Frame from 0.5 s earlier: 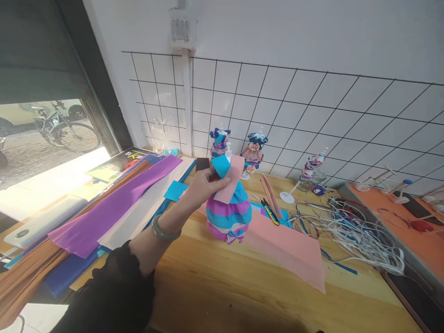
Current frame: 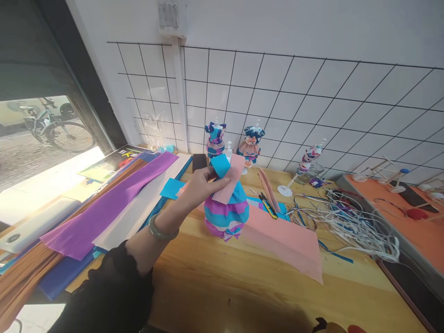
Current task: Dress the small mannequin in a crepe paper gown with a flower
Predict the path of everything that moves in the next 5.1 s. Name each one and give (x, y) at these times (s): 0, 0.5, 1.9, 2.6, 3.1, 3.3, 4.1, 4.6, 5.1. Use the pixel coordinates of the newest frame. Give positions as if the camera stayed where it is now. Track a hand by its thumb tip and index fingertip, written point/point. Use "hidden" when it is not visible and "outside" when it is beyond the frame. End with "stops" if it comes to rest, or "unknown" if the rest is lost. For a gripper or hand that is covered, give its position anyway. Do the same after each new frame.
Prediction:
small mannequin in a blue, purple and pink paper gown: (227, 201) (225, 200) (200, 175) (208, 182) (219, 196) (221, 202) (233, 219) (233, 222) (233, 217)
long pink crepe paper sheet: (273, 235) (273, 235) (255, 224) (269, 229) (273, 205) (273, 208) (277, 212) stops
thin roll of white tape: hidden hidden hidden hidden (285, 238) (285, 238) (284, 241) (284, 253) (284, 255)
left hand: (231, 180)/(230, 172) (231, 182)/(230, 174) (198, 153)/(194, 148) (208, 160)/(204, 157) (220, 170)/(218, 163) (225, 174)/(223, 166) (242, 193)/(240, 187) stops

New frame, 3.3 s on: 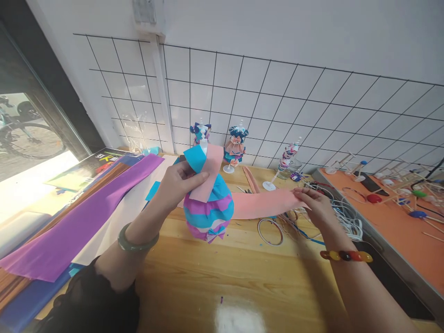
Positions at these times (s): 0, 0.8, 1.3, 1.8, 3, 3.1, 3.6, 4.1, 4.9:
small mannequin in a blue, purple and pink paper gown: (208, 203) (221, 219) (221, 222) (221, 217) (220, 216) stops
thin roll of white tape: (270, 230) (270, 234) (270, 245) (270, 247) (260, 260) (260, 262) (256, 269) (249, 279) (249, 277)
left hand: (210, 175)/(208, 167) (228, 193)/(227, 186) (230, 196)/(231, 189) (229, 195)/(229, 187) (229, 194)/(229, 188) (229, 194)/(229, 188) (229, 194)/(230, 188) (226, 189)/(225, 180) (227, 191)/(227, 184)
right hand: (294, 192)/(292, 192) (265, 243)/(267, 248) (271, 258)/(272, 265) (281, 249)/(283, 260) (265, 245)/(260, 247) (266, 247)/(257, 240) (270, 262)/(247, 249) (257, 251)/(247, 246) (256, 243)/(260, 252)

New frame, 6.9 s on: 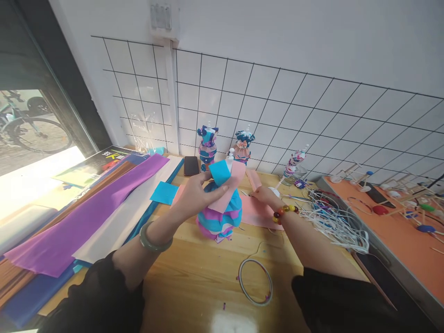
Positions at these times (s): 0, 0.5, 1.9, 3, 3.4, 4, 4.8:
small mannequin in a blue, purple and pink paper gown: (221, 204) (221, 206) (223, 209) (222, 212) stops
yellow and black thread snips: hidden (260, 175) (302, 262) (279, 262) (278, 261) (270, 254) (269, 253)
left hand: (228, 188)/(227, 179) (229, 189)/(228, 181) (233, 193)/(232, 184) (234, 196)/(236, 187) (236, 197)/(237, 186) (239, 198)/(237, 189) (238, 198)/(236, 190)
right hand: (251, 191)/(253, 189) (267, 168)/(267, 173) (313, 273)/(306, 267) (281, 271)/(283, 267) (278, 270)/(282, 265) (273, 264)/(275, 254) (282, 267)/(271, 251)

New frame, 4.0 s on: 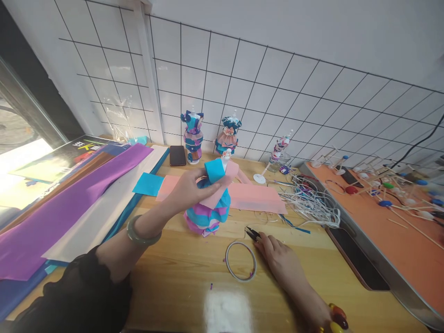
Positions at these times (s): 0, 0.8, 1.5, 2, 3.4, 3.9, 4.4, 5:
thin roll of white tape: (241, 261) (241, 261) (241, 261) (240, 262) (260, 239) (260, 229) (251, 208) (247, 205)
yellow and black thread snips: (255, 237) (254, 236) (275, 238) (285, 248) (285, 248) hidden hidden hidden
right hand: (258, 246)/(260, 236) (266, 247)/(256, 234) (267, 246)/(267, 240) (244, 245)/(243, 247) (262, 243)/(260, 249) (272, 230)/(266, 222) (250, 209)/(249, 210) (239, 204)/(239, 204)

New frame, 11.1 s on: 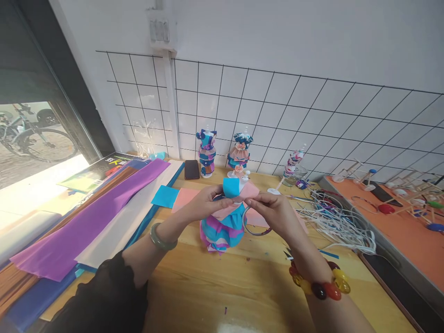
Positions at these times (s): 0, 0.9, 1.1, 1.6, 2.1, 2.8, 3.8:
small mannequin in a blue, purple and pink paper gown: (224, 220) (220, 235) (217, 235) (216, 239) (214, 237) (216, 241) (218, 244)
thin roll of white tape: (257, 220) (260, 229) (256, 227) (252, 232) (251, 234) (252, 234) (247, 235)
left hand: (235, 202)/(238, 195) (228, 205)/(233, 201) (229, 207)/(233, 203) (229, 205)/(231, 203) (230, 209)/(236, 203) (231, 213)/(237, 207) (228, 215)/(237, 196)
right hand: (246, 200)/(243, 205) (243, 211)/(239, 222) (241, 212)/(236, 220) (237, 214)/(236, 220) (237, 216)/(232, 220) (237, 215)/(234, 216) (232, 217)/(229, 218)

